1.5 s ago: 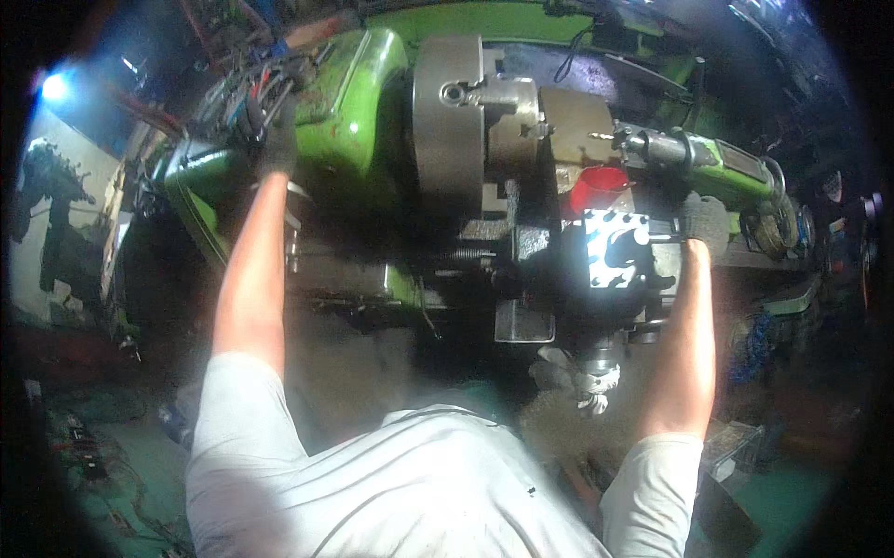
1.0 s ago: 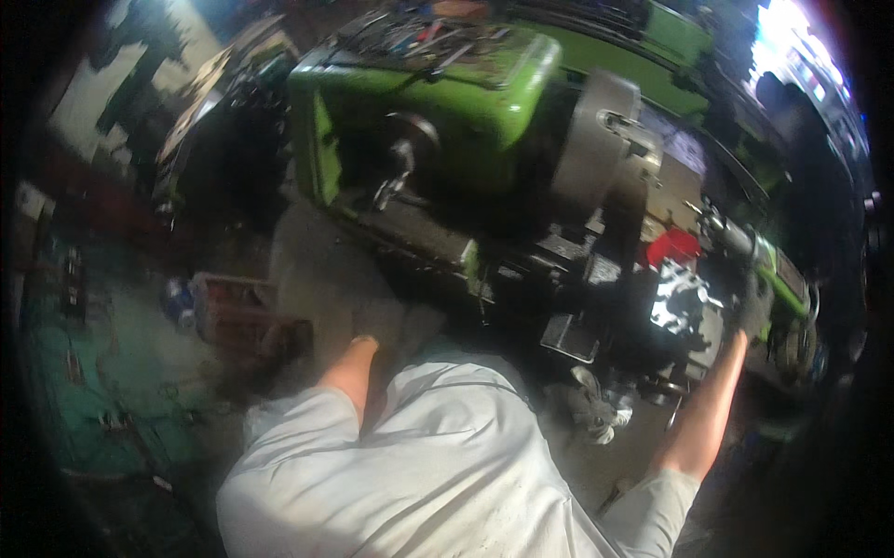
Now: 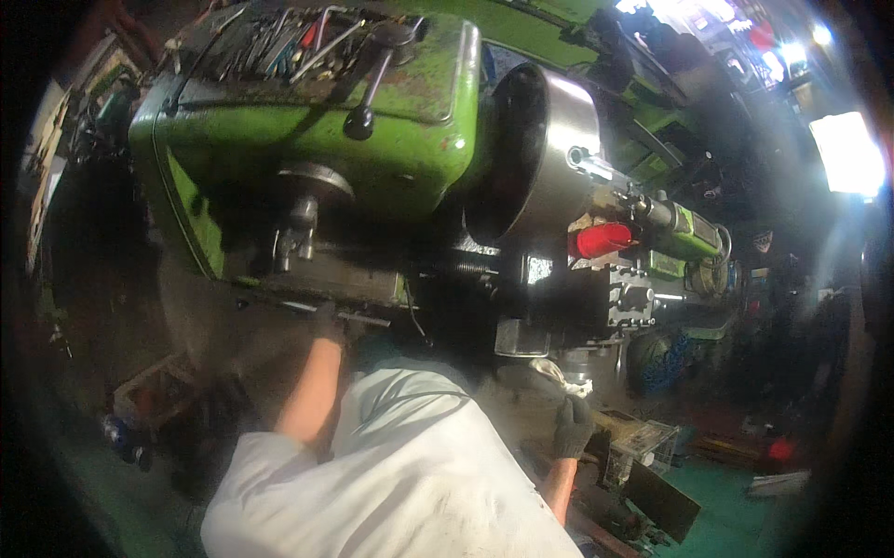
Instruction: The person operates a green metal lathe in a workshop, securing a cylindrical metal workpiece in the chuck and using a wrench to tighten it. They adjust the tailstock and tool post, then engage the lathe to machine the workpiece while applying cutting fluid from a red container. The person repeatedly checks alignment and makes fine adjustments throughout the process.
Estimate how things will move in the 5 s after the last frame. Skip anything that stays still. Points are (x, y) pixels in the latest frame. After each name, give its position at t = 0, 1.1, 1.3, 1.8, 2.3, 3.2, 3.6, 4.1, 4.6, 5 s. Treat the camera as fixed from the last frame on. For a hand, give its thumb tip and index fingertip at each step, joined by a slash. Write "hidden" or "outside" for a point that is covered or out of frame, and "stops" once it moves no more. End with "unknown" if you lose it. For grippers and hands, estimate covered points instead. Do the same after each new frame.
long-handled steel chuck key: (319, 311) (634, 314) (683, 287) (655, 191) (628, 191) (650, 168) (654, 163) (645, 125) (623, 117) (609, 98)
small cylindrical metal sleeve: (552, 168) (552, 168) (552, 168) (552, 168) hidden hidden hidden hidden (540, 181) (542, 187)
round steel lathe chuck: (548, 165) (548, 165) (557, 158) (567, 164) (563, 174) stops
left hand: (330, 299)/(340, 296) (623, 214)/(648, 184) (599, 192)/(600, 146) (609, 190)/(617, 136) (602, 131)/(580, 114) (620, 134)/(604, 107) (619, 123)/(608, 104) (625, 135)/(599, 111) (620, 132)/(624, 107) (606, 110)/(611, 82)
right hand: (565, 406)/(567, 400) (655, 351)/(661, 340) (683, 330)/(694, 323) (655, 207)/(658, 207) (653, 273)/(662, 252) (687, 249)/(687, 254) (694, 241)/(696, 246) (685, 189)/(698, 187) (572, 175)/(559, 178) (579, 182)/(570, 181)

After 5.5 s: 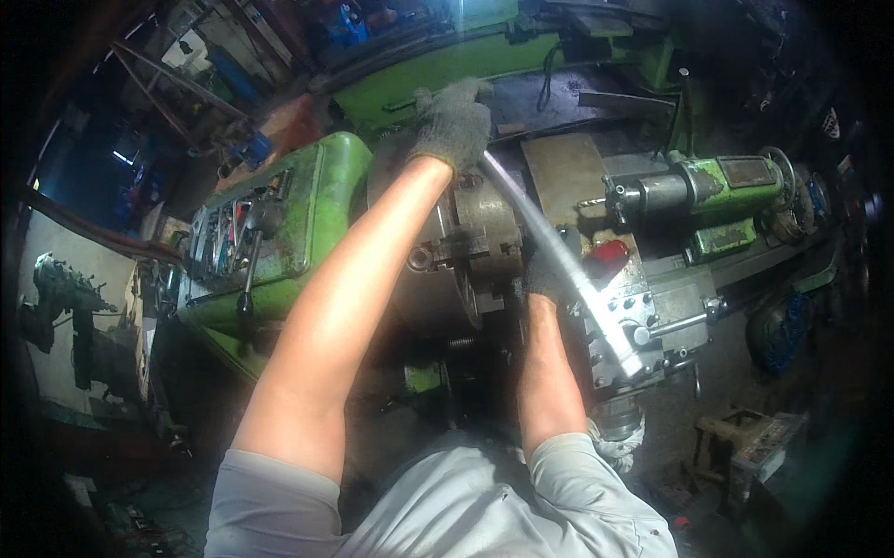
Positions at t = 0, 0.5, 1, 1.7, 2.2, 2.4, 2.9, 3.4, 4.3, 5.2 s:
long-handled steel chuck key: (531, 220) (537, 114) (530, 117) (513, 117) (519, 115) (520, 114) (517, 115) (536, 114) hidden hidden
small cylindrical metal sleeve: (542, 229) (550, 235) (558, 240) (556, 245) (564, 248) (560, 248) (563, 247) (540, 317) (512, 346) (454, 392)
left hand: (470, 115)/(480, 89) (496, 133)/(472, 120) (496, 132)/(472, 120) (509, 128)/(483, 116) (506, 127)/(481, 115) (509, 129)/(483, 90) (504, 124)/(482, 109) (496, 122)/(472, 110) (496, 124)/(467, 115) (490, 120)/(462, 112)
right hand: (552, 232)/(567, 228) (549, 255)/(562, 248) (561, 239)/(569, 234) (567, 245)/(576, 236) (569, 246)/(578, 241) (565, 250)/(576, 242) (568, 249)/(578, 243) (536, 320)/(545, 310) (493, 355)/(505, 343) (448, 404)/(437, 384)

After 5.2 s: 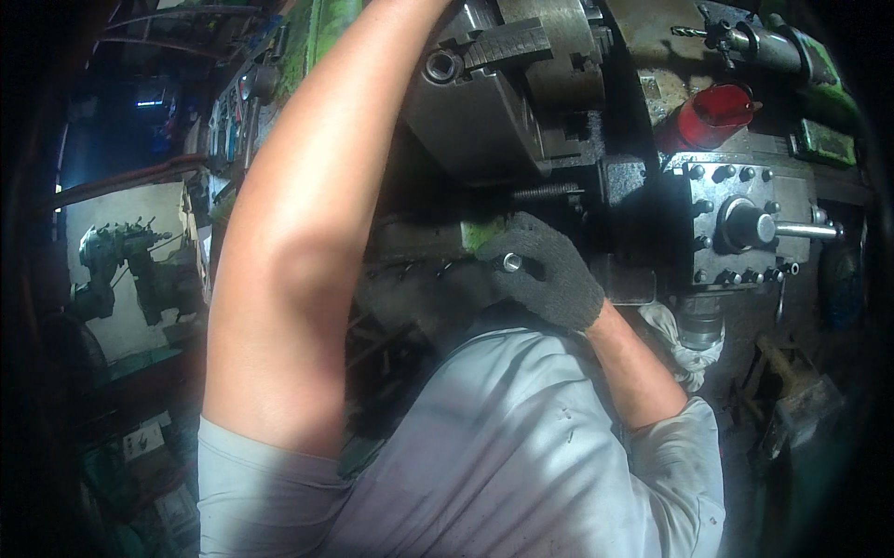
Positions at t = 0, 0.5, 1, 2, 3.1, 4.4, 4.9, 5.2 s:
small cylindrical metal sleeve: (511, 262) (516, 267) (588, 203) (586, 204) (526, 230) hidden hidden hidden
right hand: (502, 280)/(487, 253) (517, 277)/(500, 260) (579, 209)/(584, 188) (602, 200)/(593, 199) (565, 211)/(550, 222) (690, 158)/(690, 148) (589, 373)/(602, 373) (536, 447)/(533, 449)

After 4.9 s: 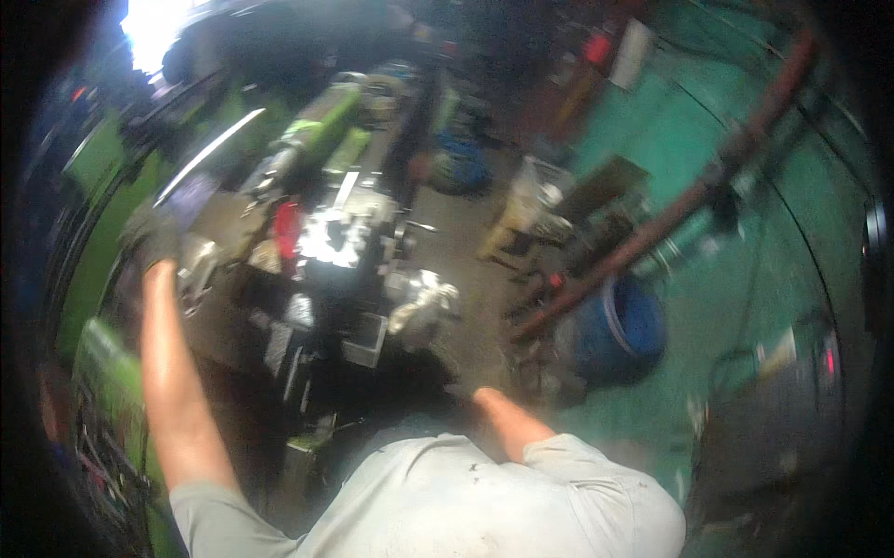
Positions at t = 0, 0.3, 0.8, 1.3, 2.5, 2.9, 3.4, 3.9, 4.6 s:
long-handled steel chuck key: (193, 165) (175, 152) (178, 119) (183, 146) (162, 188) (141, 216) (188, 206) (244, 188) (226, 195)
small cylindrical metal sleeve: hidden hidden hidden (671, 301) hidden hidden (643, 342) hidden hidden
left hand: (167, 201)/(152, 203) (133, 207)/(122, 202) (157, 226)/(141, 213) (172, 214)/(156, 198) (133, 248)/(124, 226) (117, 268)/(109, 243) (129, 263)/(121, 242) (185, 230)/(183, 221) (191, 211)/(190, 213)
right hand: (450, 388)/(455, 381) (537, 443)/(541, 447) (657, 359)/(660, 359) (668, 294)/(667, 294) (619, 344)/(620, 346) (620, 346)/(625, 345) (650, 333)/(651, 332) (485, 352)/(483, 350) (309, 299)/(305, 292)

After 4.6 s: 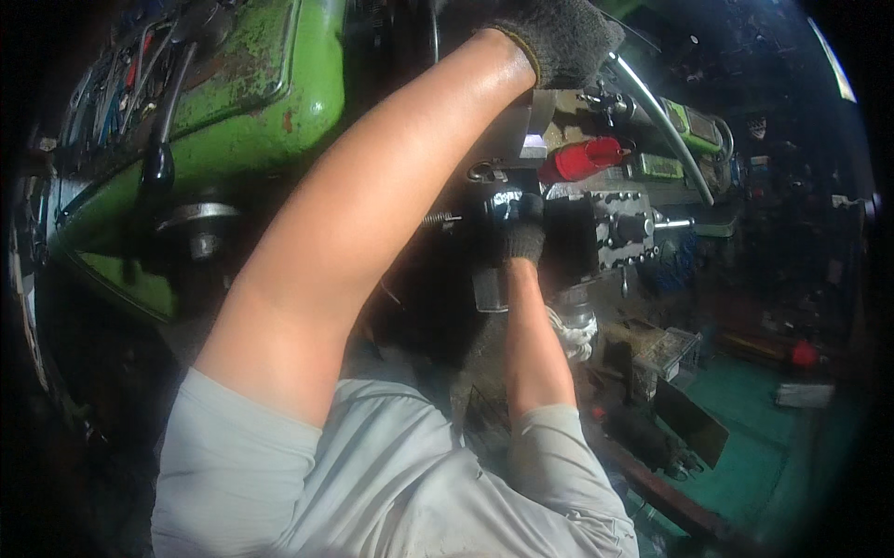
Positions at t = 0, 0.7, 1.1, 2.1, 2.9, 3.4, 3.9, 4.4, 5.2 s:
long-handled steel chuck key: (640, 89) (625, 39) (616, 35) outside (568, 4) outside outside outside outside
left hand: (599, 42)/(586, 37) outside outside outside outside outside outside outside outside
right hand: (516, 205)/(520, 195) (490, 188)/(495, 174) (620, 179)/(625, 165) (613, 171)/(616, 167) (621, 164)/(625, 153) (598, 150)/(590, 149) (542, 130)/(542, 116) (528, 133)/(531, 116) (590, 159)/(581, 157)

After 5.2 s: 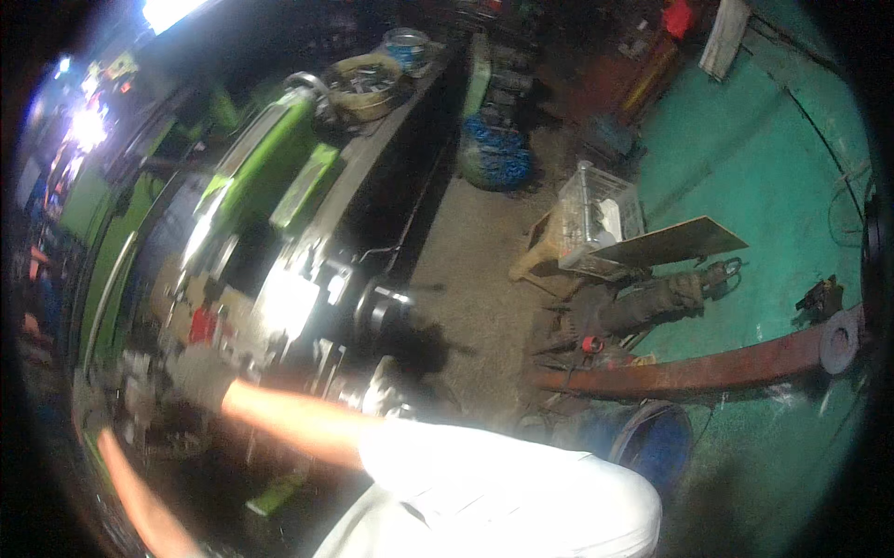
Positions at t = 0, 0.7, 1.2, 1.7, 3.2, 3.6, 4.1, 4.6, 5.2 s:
long-handled steel chuck key: (101, 314) (92, 336) (96, 333) (96, 336) (107, 305) (103, 311) (105, 310) (102, 316) (105, 307)
small cylindrical metal sleeve: hidden hidden hidden hidden (225, 450) (220, 470) (214, 473) (216, 432) (210, 426)
right hand: (184, 371)/(188, 370) (171, 413)/(162, 397) (246, 422)/(239, 406) (246, 416)/(244, 403) (228, 468)/(228, 454) (226, 487)/(215, 471) (219, 474)/(211, 461) (220, 434)/(211, 428) (220, 431)/(210, 429)

